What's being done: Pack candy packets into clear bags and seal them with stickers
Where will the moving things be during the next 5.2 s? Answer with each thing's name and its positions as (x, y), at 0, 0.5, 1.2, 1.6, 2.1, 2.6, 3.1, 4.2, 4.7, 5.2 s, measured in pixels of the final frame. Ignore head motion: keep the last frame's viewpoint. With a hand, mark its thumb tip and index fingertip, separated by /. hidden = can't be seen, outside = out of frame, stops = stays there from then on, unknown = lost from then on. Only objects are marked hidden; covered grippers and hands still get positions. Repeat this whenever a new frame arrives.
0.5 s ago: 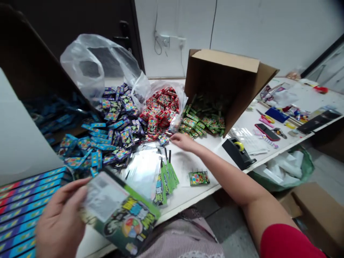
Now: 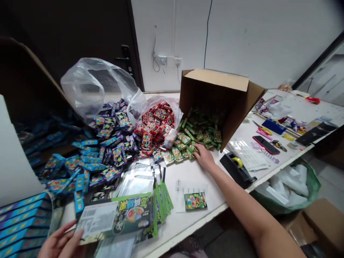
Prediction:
printed green and black candy pouch: hidden (124, 214) (122, 245) (141, 214) (135, 219) (136, 221) (132, 220) (120, 214) (111, 211) (126, 214)
green candy packet: (192, 149) (191, 156) (139, 214) (171, 181) (161, 207) (159, 208) (158, 195) hidden hidden hidden
red candy packet: hidden hidden hidden hidden hidden hidden hidden (144, 143) (147, 155) (148, 200)
right hand: (194, 151)/(193, 145) (194, 157)/(194, 154) (151, 237)/(140, 198) (173, 195)/(166, 172) (168, 217)/(151, 202) (166, 218)/(150, 200) (164, 210)/(153, 189) (147, 147)/(151, 140) (149, 156)/(152, 145) (152, 199)/(148, 184)

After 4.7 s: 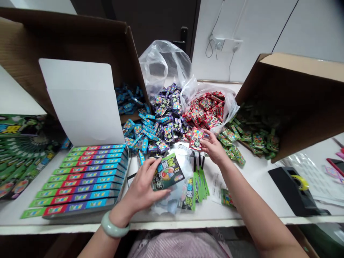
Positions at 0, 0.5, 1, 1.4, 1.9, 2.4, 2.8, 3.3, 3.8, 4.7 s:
printed green and black candy pouch: (167, 173) (178, 180) (178, 180) (175, 179) (168, 178) (172, 178) (173, 180) (177, 187) (174, 183) (154, 180)
red candy packet: (197, 138) (199, 177) hidden hidden hidden hidden hidden hidden hidden hidden
purple candy packet: hidden hidden hidden (169, 134) (170, 133) (194, 171) (195, 177) (197, 184) hidden hidden
left hand: (166, 188)/(162, 159) (175, 198)/(174, 166) (176, 198)/(174, 165) (174, 198)/(169, 163) (169, 199)/(162, 164) (172, 195)/(167, 164) (172, 199)/(169, 167) (174, 205)/(173, 170) (174, 204)/(169, 168) (157, 200)/(146, 166)
right hand: (200, 140)/(201, 131) (204, 178)/(199, 164) (193, 181)/(190, 181) (172, 136)/(175, 130) (171, 136)/(173, 125) (199, 172)/(195, 158) (200, 176)/(197, 163) (200, 182)/(193, 173) (190, 178)/(184, 183) (172, 142)/(173, 141)

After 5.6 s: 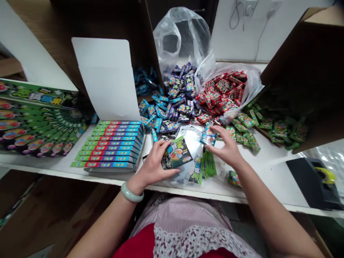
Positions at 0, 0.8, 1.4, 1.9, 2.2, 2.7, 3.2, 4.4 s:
printed green and black candy pouch: (176, 153) (168, 194) (155, 198) (183, 189) (182, 189) (183, 192) (179, 192) (188, 180)
blue candy packet: (209, 135) (186, 191) (171, 188) hidden hidden hidden hidden hidden
left hand: (178, 169)/(173, 141) (180, 167)/(184, 155) (162, 155)/(163, 152) (179, 165)/(179, 150) (177, 170)/(172, 151) (177, 160)/(178, 161) (180, 157)/(178, 159) (179, 157)/(179, 155)
right hand: (205, 145)/(207, 127) (197, 165)/(183, 152) (176, 195)/(175, 188) (188, 162)/(185, 154) (199, 166)/(204, 151) (202, 161)/(199, 163) (190, 160)/(193, 159) (232, 156)/(234, 160)

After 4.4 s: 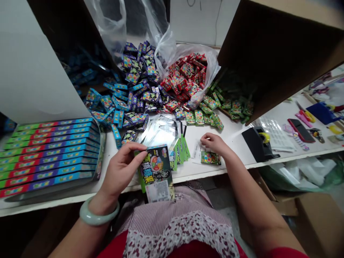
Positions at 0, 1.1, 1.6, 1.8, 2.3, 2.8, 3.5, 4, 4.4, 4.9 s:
printed green and black candy pouch: (156, 174) (137, 192) (82, 166) (60, 156) (6, 130) outside outside (21, 148) hidden hidden
left hand: (144, 153)/(144, 150) (149, 171)/(147, 158) unknown
right hand: (201, 139)/(203, 142) (145, 156)/(151, 158) unknown

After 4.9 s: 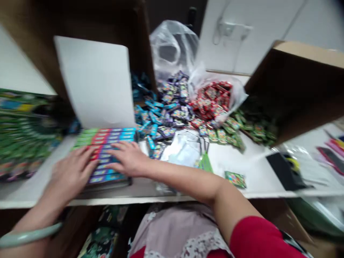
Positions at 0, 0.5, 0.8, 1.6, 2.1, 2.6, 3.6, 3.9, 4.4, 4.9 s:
white sticker sheet: (227, 175) (227, 175) (232, 171) (241, 152) (234, 164) (235, 181) (232, 184) (229, 181) (234, 179) (238, 186)
right hand: (105, 169)/(105, 157) (248, 166)/(246, 161) (249, 171)/(248, 163) (257, 150)/(255, 145) (250, 162)/(248, 158) (249, 164)/(247, 165) (244, 166)/(244, 170) (243, 166)/(241, 168) (245, 166)/(243, 167) (239, 168)/(240, 174)

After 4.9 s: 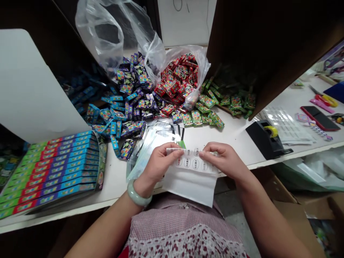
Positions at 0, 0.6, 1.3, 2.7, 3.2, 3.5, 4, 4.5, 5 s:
white sticker sheet: (191, 176) (191, 181) (193, 165) (195, 160) stops
clear plastic bag: hidden hidden (151, 150) (147, 161) (121, 160) (121, 160) (121, 160) hidden hidden
printed green and black candy pouch: hidden hidden hidden (165, 167) (149, 156) (150, 167) (156, 172) (137, 163) (140, 167)
left hand: (183, 152)/(181, 154) (189, 154)/(186, 156) (185, 149)/(182, 148) (142, 168)/(136, 162) (144, 182)/(147, 171) (137, 163)/(140, 158) (140, 178)/(149, 174) (127, 165)/(134, 152) (132, 158)/(139, 149)
right hand: (199, 154)/(203, 160) (197, 155)/(198, 160) (208, 149)/(206, 141) (168, 150)/(166, 146) (150, 153)/(156, 151) (162, 151)/(164, 145) (163, 170)/(165, 165) (148, 152)/(148, 142) (144, 178)/(151, 168)

